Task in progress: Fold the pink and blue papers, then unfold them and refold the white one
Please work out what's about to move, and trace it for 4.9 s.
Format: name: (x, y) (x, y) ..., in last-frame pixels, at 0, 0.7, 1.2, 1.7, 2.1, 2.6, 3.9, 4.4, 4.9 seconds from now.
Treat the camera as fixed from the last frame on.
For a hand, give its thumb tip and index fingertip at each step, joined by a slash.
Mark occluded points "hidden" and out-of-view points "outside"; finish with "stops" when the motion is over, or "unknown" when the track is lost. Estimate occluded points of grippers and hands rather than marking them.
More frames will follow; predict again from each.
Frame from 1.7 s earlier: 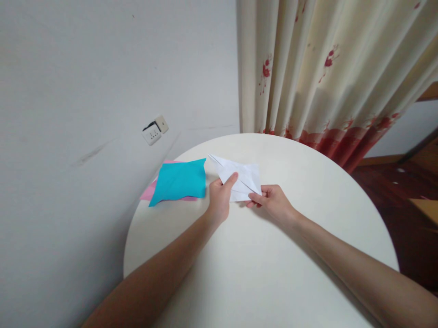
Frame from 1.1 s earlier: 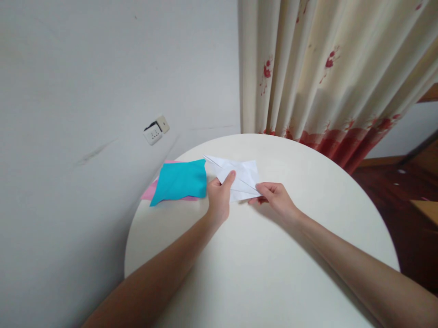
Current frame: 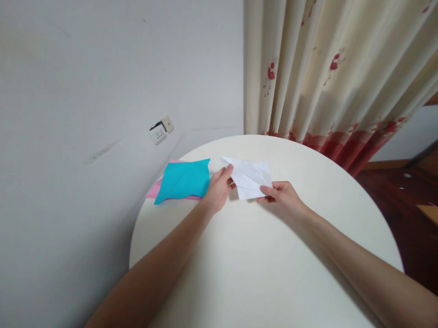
white folded paper: (250, 179) (253, 176) (247, 173) (257, 179) (261, 198) (262, 195) (254, 193) (258, 199) (261, 197)
left hand: (231, 165)/(236, 166) (219, 162)/(218, 160) (255, 180)/(255, 167) (256, 183)/(258, 172) (238, 176)/(236, 164) (261, 205)/(262, 190) (254, 203)/(253, 187) (261, 208)/(263, 186) (263, 220)/(269, 201)
right hand: (258, 187)/(256, 192) (263, 185)/(261, 191) (260, 192)/(251, 180) (265, 179)/(262, 179) (267, 194)/(268, 191) (270, 188)/(265, 181) (258, 200)/(258, 183) (261, 200)/(256, 184) (279, 196)/(268, 202)

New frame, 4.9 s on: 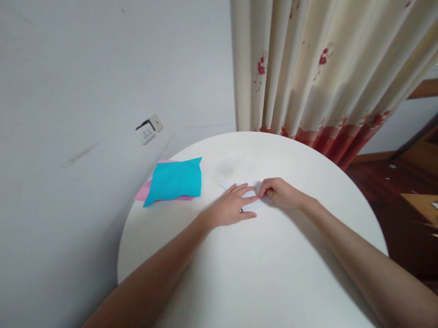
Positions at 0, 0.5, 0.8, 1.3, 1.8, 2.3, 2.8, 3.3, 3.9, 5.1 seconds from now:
left hand: (255, 217)/(261, 198) (240, 214)/(254, 200) (236, 203)/(253, 201) (248, 203)/(249, 203) (249, 195)/(249, 198) (262, 219)/(264, 197) unknown
right hand: (270, 193)/(259, 200) (270, 193)/(259, 200) (270, 193)/(259, 200) (269, 195)/(259, 199) (258, 199)/(264, 203) (264, 199)/(272, 197) (268, 192)/(278, 193) (266, 200)/(275, 196) (266, 184)/(264, 179) (269, 198)/(264, 201)

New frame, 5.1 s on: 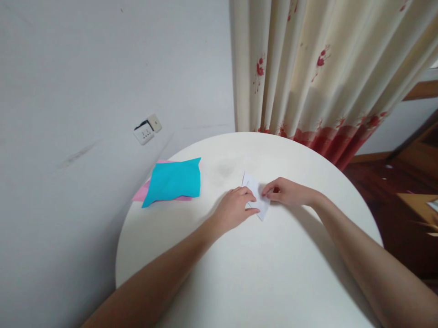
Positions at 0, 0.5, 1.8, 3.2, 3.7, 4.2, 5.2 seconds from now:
white folded paper: (256, 195) (254, 192) (256, 186) (256, 185) (255, 188) (251, 191) (252, 195)
left hand: (258, 211)/(257, 204) (258, 211)/(262, 209) (254, 208)/(260, 206) (256, 211)/(261, 194) (245, 197)/(252, 195) (241, 198)/(241, 195) (231, 190)/(235, 193)
right hand: (269, 198)/(263, 200) (264, 196)/(261, 197) (260, 191)/(263, 191) (260, 182)/(260, 172) (259, 183)/(257, 170) (258, 186)/(253, 176) (257, 193)/(253, 188)

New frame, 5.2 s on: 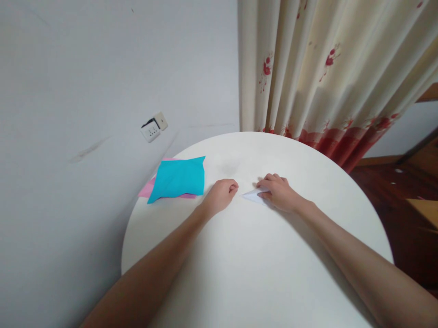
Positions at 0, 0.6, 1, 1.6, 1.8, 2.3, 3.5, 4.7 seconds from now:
white folded paper: (255, 195) (261, 193) (255, 192) (252, 201) (251, 202) (254, 205) (249, 212) (251, 211)
left hand: (235, 189)/(238, 192) (255, 189)/(254, 194) (250, 182)/(253, 185) (252, 179)/(255, 181) (243, 173)/(250, 174) (250, 178)/(253, 181) (253, 182)/(256, 184) (254, 184)/(256, 187)
right hand: (261, 193)/(257, 188) (260, 183)/(261, 187) (261, 185)/(249, 175) (252, 185)/(253, 195) (252, 185)/(251, 193) (254, 180)/(254, 189) (252, 187)/(249, 191) (253, 187)/(250, 195)

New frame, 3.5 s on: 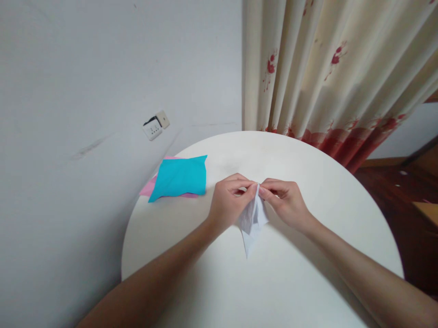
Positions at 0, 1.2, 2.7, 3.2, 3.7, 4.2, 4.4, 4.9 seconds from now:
white folded paper: (253, 217) (255, 216) (254, 207) (253, 212) (256, 224) (258, 222) stops
right hand: (256, 191)/(253, 195) (258, 192)/(253, 199) (262, 184)/(261, 188) (260, 187)/(261, 193) (258, 195)/(258, 203) (260, 193)/(258, 201) stops

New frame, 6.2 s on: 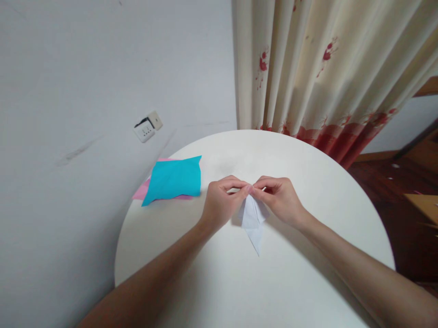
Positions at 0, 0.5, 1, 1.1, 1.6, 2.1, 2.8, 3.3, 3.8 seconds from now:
white folded paper: (253, 217) (255, 211) (248, 197) (247, 197) (248, 204) (251, 201) (249, 188) (252, 188) (253, 196)
left hand: (252, 187)/(252, 190) (260, 193)/(260, 197) (244, 178)/(249, 184) (244, 178)/(249, 182) (247, 181)/(251, 184) (250, 187)/(254, 190) (246, 182)/(240, 170) (244, 182)/(242, 173) (239, 195)/(237, 179)
right hand: (249, 190)/(251, 197) (255, 183)/(256, 186) (250, 184)/(251, 198) (248, 187)/(251, 201) (245, 199)/(247, 207) (247, 194)/(247, 200) (253, 182)/(255, 168) (261, 176)/(257, 175) (264, 183)/(263, 166)

